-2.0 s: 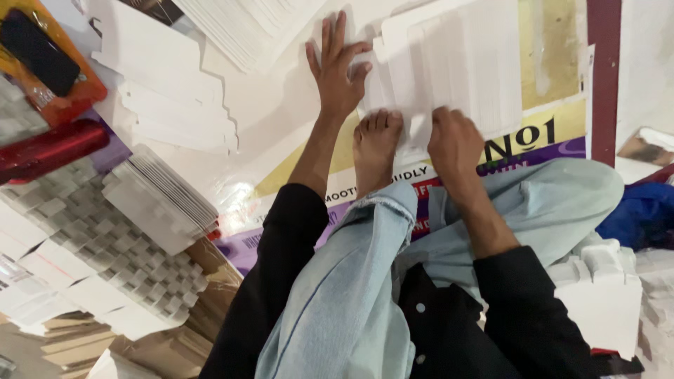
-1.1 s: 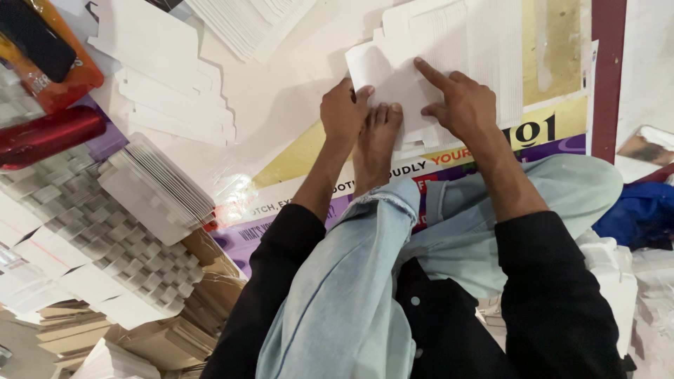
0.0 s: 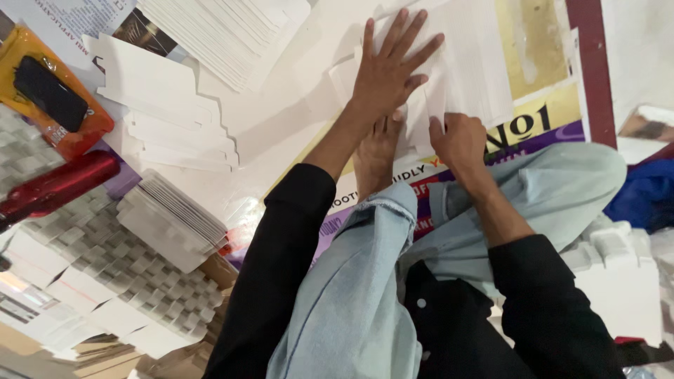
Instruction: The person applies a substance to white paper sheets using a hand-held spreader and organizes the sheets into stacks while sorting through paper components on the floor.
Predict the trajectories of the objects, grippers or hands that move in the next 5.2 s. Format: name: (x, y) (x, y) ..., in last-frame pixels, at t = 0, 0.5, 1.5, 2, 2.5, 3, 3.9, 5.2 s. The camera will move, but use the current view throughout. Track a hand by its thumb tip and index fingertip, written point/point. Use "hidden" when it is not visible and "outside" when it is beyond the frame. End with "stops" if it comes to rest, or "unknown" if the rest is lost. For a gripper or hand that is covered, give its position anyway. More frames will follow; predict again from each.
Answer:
fanned stack of white paper sheets: (437, 68) (441, 75) (426, 74) (425, 74) (425, 72) (423, 75) (429, 80) (417, 79)
left hand: (429, 79)/(442, 37) (427, 81)/(441, 37) (430, 40)/(420, 7) (432, 40)/(408, 2) (427, 42)/(407, 2) (463, 76)/(473, 27) (467, 75)/(478, 30) (389, 58)/(367, 27)
right hand: (431, 119)/(446, 132) (451, 115)/(457, 118) (468, 96)/(468, 94) (449, 97)/(457, 107) (451, 99)/(461, 101) (494, 90)/(504, 83) (476, 93)/(491, 104) (409, 132)/(421, 126)

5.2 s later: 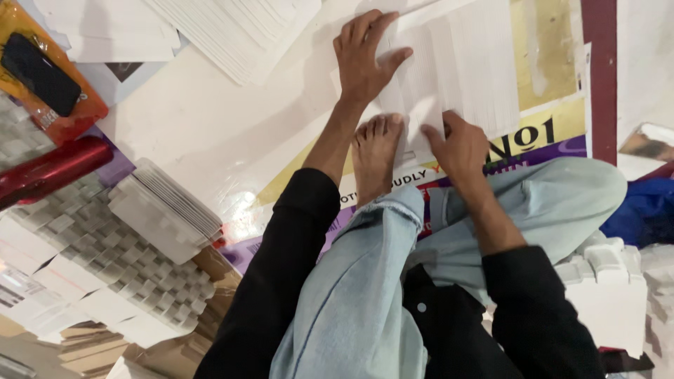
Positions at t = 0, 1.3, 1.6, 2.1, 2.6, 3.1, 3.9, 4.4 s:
fanned stack of white paper sheets: (442, 74) (437, 79) (434, 73) (450, 58) (453, 57) (451, 59) (435, 55) (435, 55)
orange and white spreader card: (647, 143) (647, 143) (647, 143) (647, 143) (647, 143) (647, 143) (615, 151) (643, 162)
left hand: (415, 49)/(395, 14) (443, 82)/(446, 35) (416, 84)/(476, 68) (409, 72)/(476, 56) (409, 74)/(478, 54) (408, 76)/(477, 54) (449, 130)/(473, 100) (448, 127)/(472, 97)
right hand: (426, 127)/(439, 123) (446, 128)/(456, 134) (497, 120)/(492, 122) (511, 104)/(503, 116) (511, 102)/(504, 117) (515, 100)/(505, 117) (578, 163)/(630, 172) (630, 178)/(631, 180)

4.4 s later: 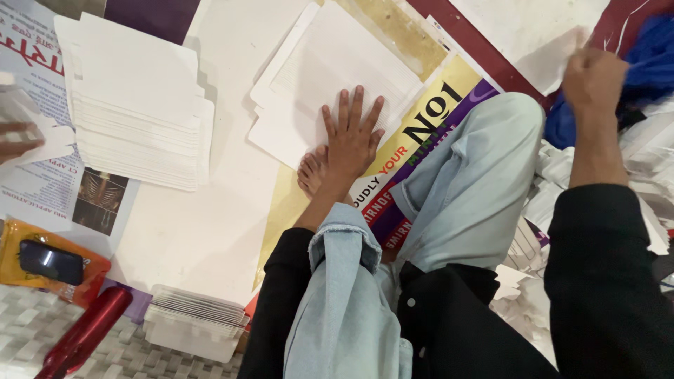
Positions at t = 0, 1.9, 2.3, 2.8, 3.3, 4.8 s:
orange and white spreader card: (577, 44) hidden hidden outside (351, 49) (307, 108)
left hand: (381, 130)/(380, 98) (386, 133)/(384, 101) (385, 140)/(384, 97) (363, 156)/(383, 96) (416, 149)/(411, 100) (431, 138)/(414, 88)
right hand: (574, 65)/(578, 65) outside outside outside (345, 55)/(344, 56) (300, 117)/(307, 111)

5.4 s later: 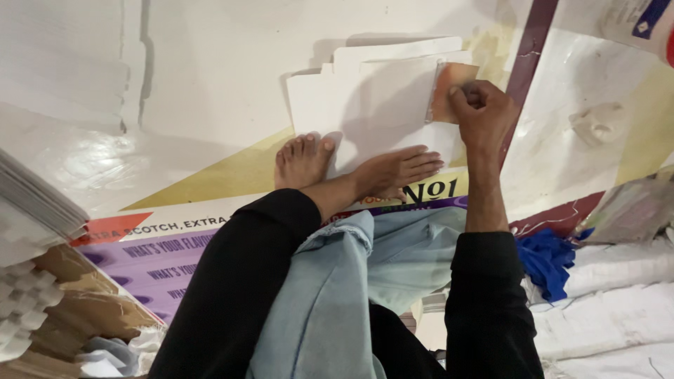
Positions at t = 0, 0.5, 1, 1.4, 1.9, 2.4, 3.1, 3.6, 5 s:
orange and white spreader card: (451, 92) (492, 93) (468, 87) (396, 97) (484, 86) (500, 95) (379, 132) (401, 129) (398, 129)
left hand: (402, 204)/(439, 167) (404, 199)/(443, 164) (404, 204)/(441, 167) (404, 206)/(435, 170) (405, 203)/(439, 165) (403, 210)/(440, 171) (394, 218)/(428, 193) (396, 216)/(418, 196) (391, 225)/(424, 195)
right hand: (455, 88)/(462, 88) (499, 97)/(499, 99) (475, 88)/(483, 86) (394, 103)/(401, 101) (487, 96)/(495, 91) (501, 100)/(507, 99) (386, 139)/(392, 137) (403, 131)/(412, 131) (402, 136)/(405, 132)

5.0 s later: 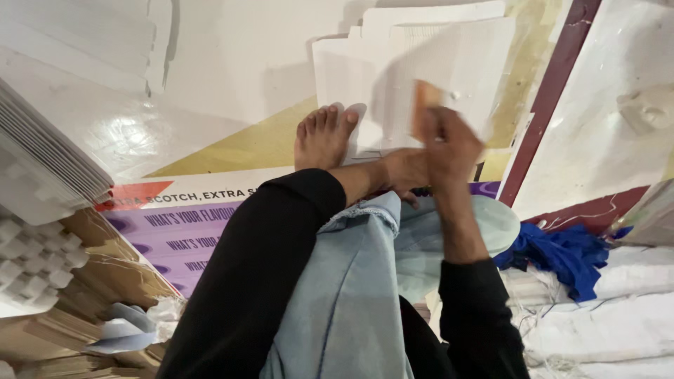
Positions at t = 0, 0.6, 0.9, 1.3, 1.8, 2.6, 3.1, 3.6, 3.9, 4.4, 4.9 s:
orange and white spreader card: (427, 106) (455, 100) (492, 101) (478, 134) (470, 119) (421, 116) (508, 113) (514, 117) (495, 112) (489, 117) (600, 140)
left hand: (408, 208)/(446, 179) (415, 214)/(455, 177) (413, 213)/(454, 175) (408, 191)/(436, 182) (412, 188)/(442, 170) (417, 191)/(436, 171) stops
right hand: (431, 114)/(434, 109) (463, 114)/(465, 104) (489, 106)/(497, 102) (474, 143)/(476, 139) (469, 129)/(474, 124) (421, 123)/(430, 120) (507, 117)/(515, 112) (516, 124)/(521, 119) (506, 120)/(507, 113) (487, 128)/(496, 119) (593, 151)/(602, 149)

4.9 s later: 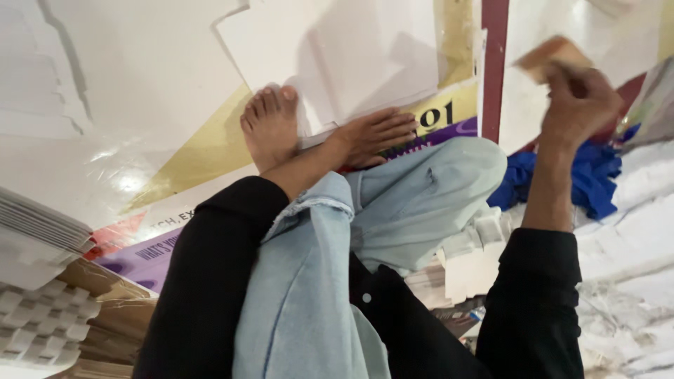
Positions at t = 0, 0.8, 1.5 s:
orange and white spreader card: (552, 60) (516, 125) (516, 125)
left hand: (387, 168)/(416, 134) (383, 165)/(412, 133) (307, 93)/(306, 62)
right hand: (552, 73)/(560, 67) (522, 116)/(546, 76) (382, 49)/(324, 20)

